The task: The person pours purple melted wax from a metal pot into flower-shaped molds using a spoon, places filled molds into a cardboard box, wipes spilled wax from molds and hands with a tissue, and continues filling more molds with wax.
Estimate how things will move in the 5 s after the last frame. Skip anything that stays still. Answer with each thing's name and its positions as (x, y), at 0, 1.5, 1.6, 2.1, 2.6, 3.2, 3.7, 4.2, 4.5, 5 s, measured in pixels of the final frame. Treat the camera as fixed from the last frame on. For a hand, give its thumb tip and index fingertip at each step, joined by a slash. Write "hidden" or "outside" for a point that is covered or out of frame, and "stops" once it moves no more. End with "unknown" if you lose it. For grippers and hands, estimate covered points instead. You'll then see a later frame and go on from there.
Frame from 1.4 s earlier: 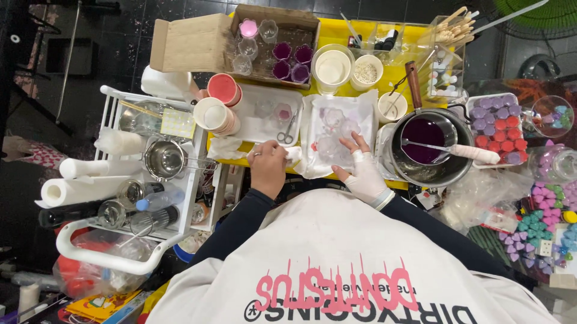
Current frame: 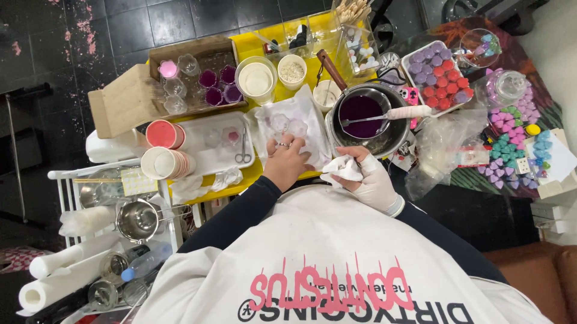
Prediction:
crumpled white tissue: (342, 169) (299, 157) (298, 149) (305, 157) (317, 159) (312, 159) (325, 155) (310, 169) (315, 170) (356, 145)
clear flower-shaped mold: hidden (284, 168) (286, 167) (291, 173) (291, 181) (303, 175) (285, 158) (290, 158) (294, 153) (328, 139)
left hand: (310, 167)/(303, 161) (293, 182)/(285, 151) (296, 184)/(288, 156) (304, 185)/(282, 144) (308, 191)/(294, 166) (316, 181)/(309, 163) (302, 175)/(289, 143) (268, 155)/(302, 143) (279, 145)/(300, 139) (331, 141)/(337, 139)
right hand: (334, 178)/(338, 152) (293, 160)/(279, 143) (292, 154)/(277, 143) (306, 180)/(283, 158) (308, 170)/(312, 177) (309, 189)/(280, 170) (324, 148)/(322, 152) (302, 168)/(297, 158) (308, 171)/(305, 162) (330, 158)/(338, 127)

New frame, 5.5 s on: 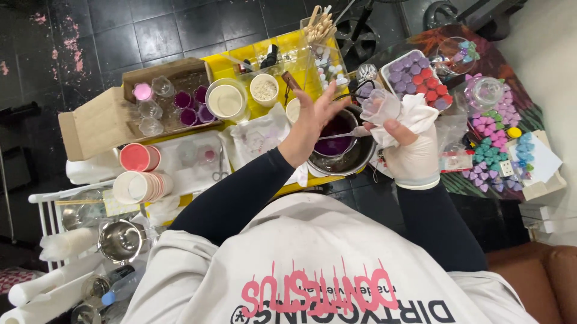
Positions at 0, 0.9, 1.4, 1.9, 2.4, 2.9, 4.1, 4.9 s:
crumpled white tissue: (410, 117) (381, 120) (336, 145) (282, 158) (292, 169) (328, 174) (346, 162) (346, 150)
clear flower-shaped mold: (380, 106) (356, 116) (312, 152) (263, 159) (246, 162) hidden hidden hidden
left hand: (297, 90)/(340, 89) (339, 116)/(342, 78) (311, 169)/(311, 125) (277, 175)/(258, 141) (259, 175)/(242, 143) (282, 182)/(282, 162) (317, 136)/(331, 131) (321, 164)/(335, 123)
right hand: (387, 123)/(389, 94) (367, 123)/(357, 102) (332, 146)/(311, 134) (288, 163)/(260, 127) (295, 175)/(274, 154) (324, 177)/(312, 151) (343, 162)/(331, 125) (347, 147)/(346, 104)

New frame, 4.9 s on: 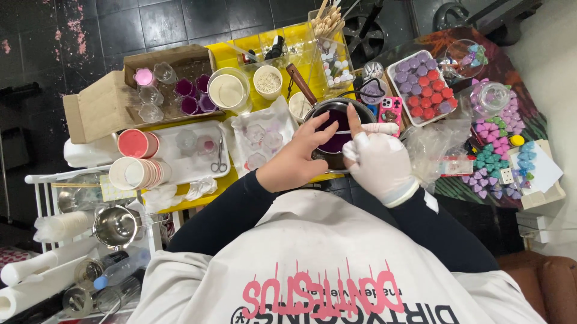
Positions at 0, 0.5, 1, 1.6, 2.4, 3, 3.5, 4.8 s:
crumpled white tissue: (350, 151) (343, 162) (363, 147) (374, 154) (353, 166) (279, 166) (268, 173) (347, 138)
clear flower-shaped mold: (257, 161) (257, 161) (257, 161) (256, 163) (256, 166) (253, 173) (240, 174) (233, 164)
left hand: (323, 163)/(340, 122) (316, 166)/(343, 125) (307, 164)/(329, 130) (321, 170)/(311, 144) (263, 180)/(251, 159) (259, 184)/(233, 166) (258, 188)/(230, 171) (247, 171)/(224, 157)
right hand: (350, 147)/(353, 103) (342, 160)/(330, 124) (353, 148)/(360, 103) (368, 153)/(364, 114) (344, 169)/(334, 134) (282, 170)/(270, 151) (253, 185)/(249, 154) (322, 165)/(335, 119)

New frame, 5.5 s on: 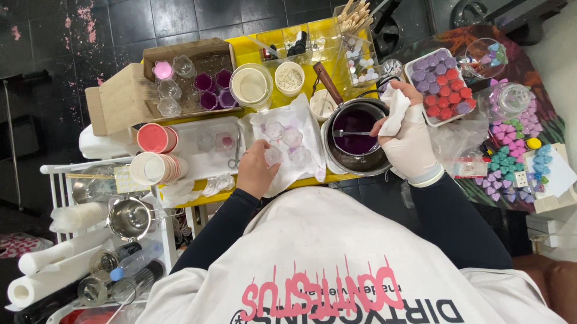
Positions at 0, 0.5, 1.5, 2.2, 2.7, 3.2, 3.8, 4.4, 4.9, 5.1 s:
crumpled white tissue: (393, 112) (402, 115) (410, 117) (392, 145) (374, 157) (330, 170) (312, 158) (323, 165) (328, 154) (326, 179)
clear flower-shaped mold: (272, 157) (274, 155) (283, 151) hidden hidden hidden hidden hidden hidden hidden
clear flower-shaped mold: (292, 137) (292, 137) (292, 137) (292, 137) (296, 145) (301, 155) (298, 167) (313, 181) (307, 177) (305, 179)
left hand: (278, 165)/(267, 147) (278, 164)/(271, 140) (363, 156)/(372, 138) (286, 143)/(283, 132) (297, 137)/(299, 136) (304, 170)/(294, 141) (298, 192)/(290, 164) (309, 201)/(310, 167) (309, 201)/(289, 155) (304, 200)/(270, 139)
right hand: (382, 135)/(394, 83) (369, 139)/(393, 90) (373, 137)/(417, 97) (377, 149)/(375, 133) (360, 166)/(358, 144) (323, 172)/(319, 160) (318, 148)/(296, 136) (317, 206)/(296, 172) (334, 177)/(312, 115) (302, 209)/(288, 150)

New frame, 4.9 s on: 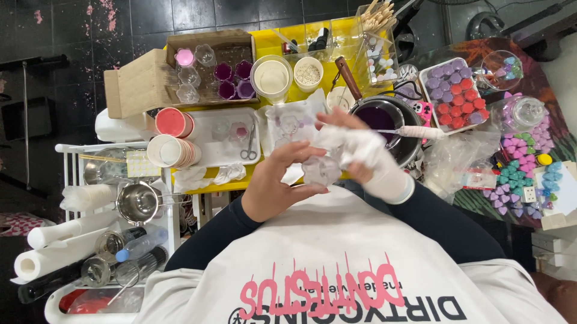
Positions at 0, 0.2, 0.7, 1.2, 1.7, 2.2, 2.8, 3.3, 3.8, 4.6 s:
crumpled white tissue: (347, 146) (343, 172) (348, 179) (364, 138) (349, 159) (349, 158) (356, 167) (395, 161) (393, 159) (336, 187)
clear flower-shaped mold: (320, 171) (317, 173) (314, 164) (317, 166) (312, 161) (323, 171) (294, 143) (318, 126) stops
clear flower-shaped mold: (289, 125) (289, 125) (289, 125) (289, 125) (289, 125) (289, 125) hidden hidden (295, 125) (319, 167)
left hand: (323, 193)/(308, 144) (318, 193)/(289, 129) (320, 179)/(283, 121) (312, 180)/(293, 140) (313, 174)/(296, 146) (327, 190)/(302, 144) (301, 162)/(267, 113) (309, 138)/(312, 105) (300, 139)/(294, 112) (323, 186)/(307, 124)
right hand: (354, 168)/(333, 108) (316, 200)/(307, 140) (334, 175)/(327, 152) (354, 135)/(343, 123) (329, 169)/(329, 170) (335, 196)/(306, 164) (350, 179)/(333, 170) (388, 167)/(369, 164) (381, 162)/(366, 157) (327, 207)/(323, 165)

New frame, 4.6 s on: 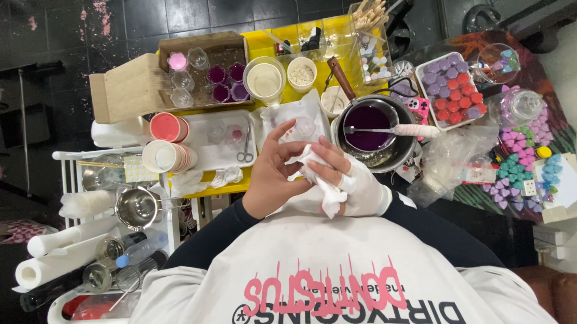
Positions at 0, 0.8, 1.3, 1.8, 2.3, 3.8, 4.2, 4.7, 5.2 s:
crumpled white tissue: (325, 184) (338, 177) (351, 176) (347, 160) (349, 176) (358, 163) (358, 166) (360, 168) (364, 165)
clear flower-shaped mold: (307, 166) (317, 166) (321, 170) (317, 162) (317, 164) (324, 180) (321, 177) (274, 129) (284, 124)
left hand: (312, 184)/(295, 123) (323, 182)/(283, 111) (316, 189)/(268, 111) (325, 186)/(294, 117) (325, 184)/(291, 114) (335, 200)/(319, 147) (326, 197)/(303, 145) (283, 142)/(271, 105) (286, 132)/(283, 101)
right hand: (317, 205)/(311, 164) (324, 188)/(321, 149) (343, 175)/(337, 160) (331, 172)/(328, 155) (348, 192)/(332, 137) (347, 180)/(338, 168) (342, 168)/(340, 169) (352, 171)/(350, 170) (414, 155)/(350, 148)

